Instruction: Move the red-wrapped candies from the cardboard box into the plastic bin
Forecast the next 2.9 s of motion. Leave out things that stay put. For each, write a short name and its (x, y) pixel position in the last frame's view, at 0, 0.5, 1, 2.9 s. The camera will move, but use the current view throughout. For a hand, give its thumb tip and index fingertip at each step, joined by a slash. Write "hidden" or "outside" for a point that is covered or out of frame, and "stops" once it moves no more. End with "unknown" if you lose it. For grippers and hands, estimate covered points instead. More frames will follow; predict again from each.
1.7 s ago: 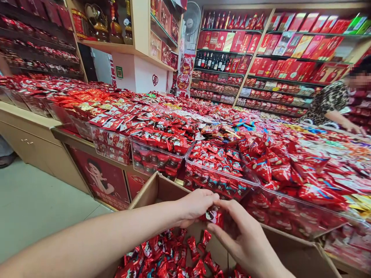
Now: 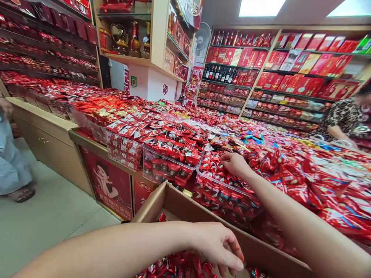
left hand: (244, 273)/(241, 269) (204, 267)/(208, 259) (216, 274)/(218, 252) (240, 261)/(241, 247)
right hand: (223, 162)/(219, 163) (230, 239)/(219, 231) outside (236, 272)/outside

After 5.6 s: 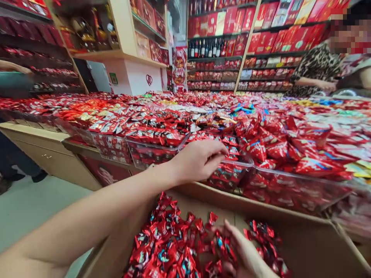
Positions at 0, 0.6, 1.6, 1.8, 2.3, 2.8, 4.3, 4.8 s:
handful of red-wrapped candies: hidden hidden hidden hidden (222, 221) (228, 225) (218, 230) (223, 230)
left hand: (221, 159)/(227, 159) (215, 243)/(224, 235) (206, 220)/(212, 209) (205, 222)/(211, 210) (221, 229)/(228, 210) (221, 223)/(224, 217) (218, 146)/(217, 142) (230, 144)/(232, 139)
right hand: (223, 223)/(212, 233) (222, 224)/(212, 223) (177, 250)/(169, 241) (188, 257)/(179, 258) (224, 203)/(217, 205) (228, 213)/(224, 207) (219, 214)/(214, 228) unknown

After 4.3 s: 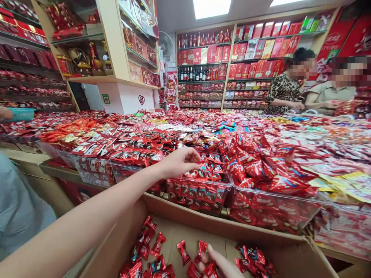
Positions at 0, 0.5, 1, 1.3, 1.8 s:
handful of red-wrapped candies: (206, 263) (211, 263) (216, 263) (222, 259) (220, 239)
left hand: (200, 169)/(200, 164) (216, 163)/(217, 158) (218, 198)/(225, 195) (227, 259)/(219, 240) (217, 235)/(222, 244)

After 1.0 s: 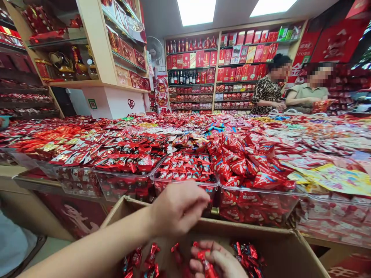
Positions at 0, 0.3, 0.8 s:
handful of red-wrapped candies: (206, 263) (210, 258) (208, 238)
left hand: (204, 197)/(210, 194) (214, 257)/(207, 239) (205, 235)/(210, 243)
right hand: (203, 250)/(201, 240) (213, 242)/(206, 224) (215, 238)/(206, 229)

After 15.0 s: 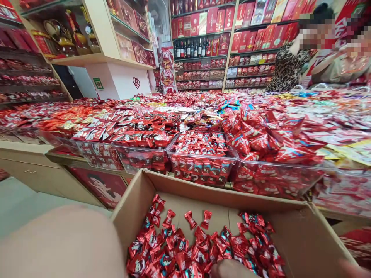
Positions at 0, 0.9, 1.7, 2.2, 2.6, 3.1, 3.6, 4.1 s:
red-wrapped candy: hidden hidden (211, 195) (206, 197) (201, 129) hidden hidden hidden

